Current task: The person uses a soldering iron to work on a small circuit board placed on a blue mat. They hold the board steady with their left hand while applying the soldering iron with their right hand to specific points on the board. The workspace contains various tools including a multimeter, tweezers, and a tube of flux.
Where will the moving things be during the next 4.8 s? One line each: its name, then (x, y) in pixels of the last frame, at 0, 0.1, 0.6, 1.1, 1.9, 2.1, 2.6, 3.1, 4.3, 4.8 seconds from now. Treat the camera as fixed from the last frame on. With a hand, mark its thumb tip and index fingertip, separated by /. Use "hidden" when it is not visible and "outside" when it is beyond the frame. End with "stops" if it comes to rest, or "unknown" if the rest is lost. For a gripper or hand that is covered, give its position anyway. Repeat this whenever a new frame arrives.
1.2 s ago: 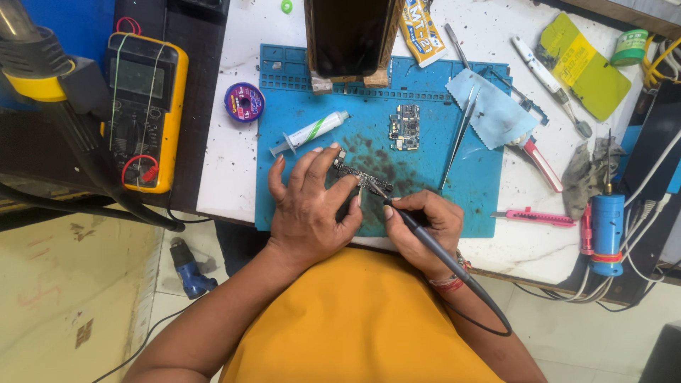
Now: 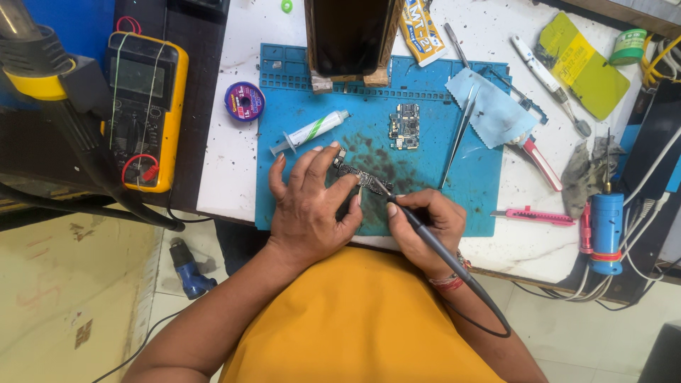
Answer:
dark gray soldering iron: (424, 234) (428, 232) (411, 239) (447, 234) (425, 231) stops
right hand: (393, 204)/(402, 200) (397, 202)/(406, 197) (390, 208)/(390, 200) (412, 198)/(417, 195) (392, 204)/(402, 202) (391, 204)/(401, 202) (389, 204)/(399, 201) (388, 205)/(398, 203) (387, 206)/(397, 204) (393, 203)/(403, 201)

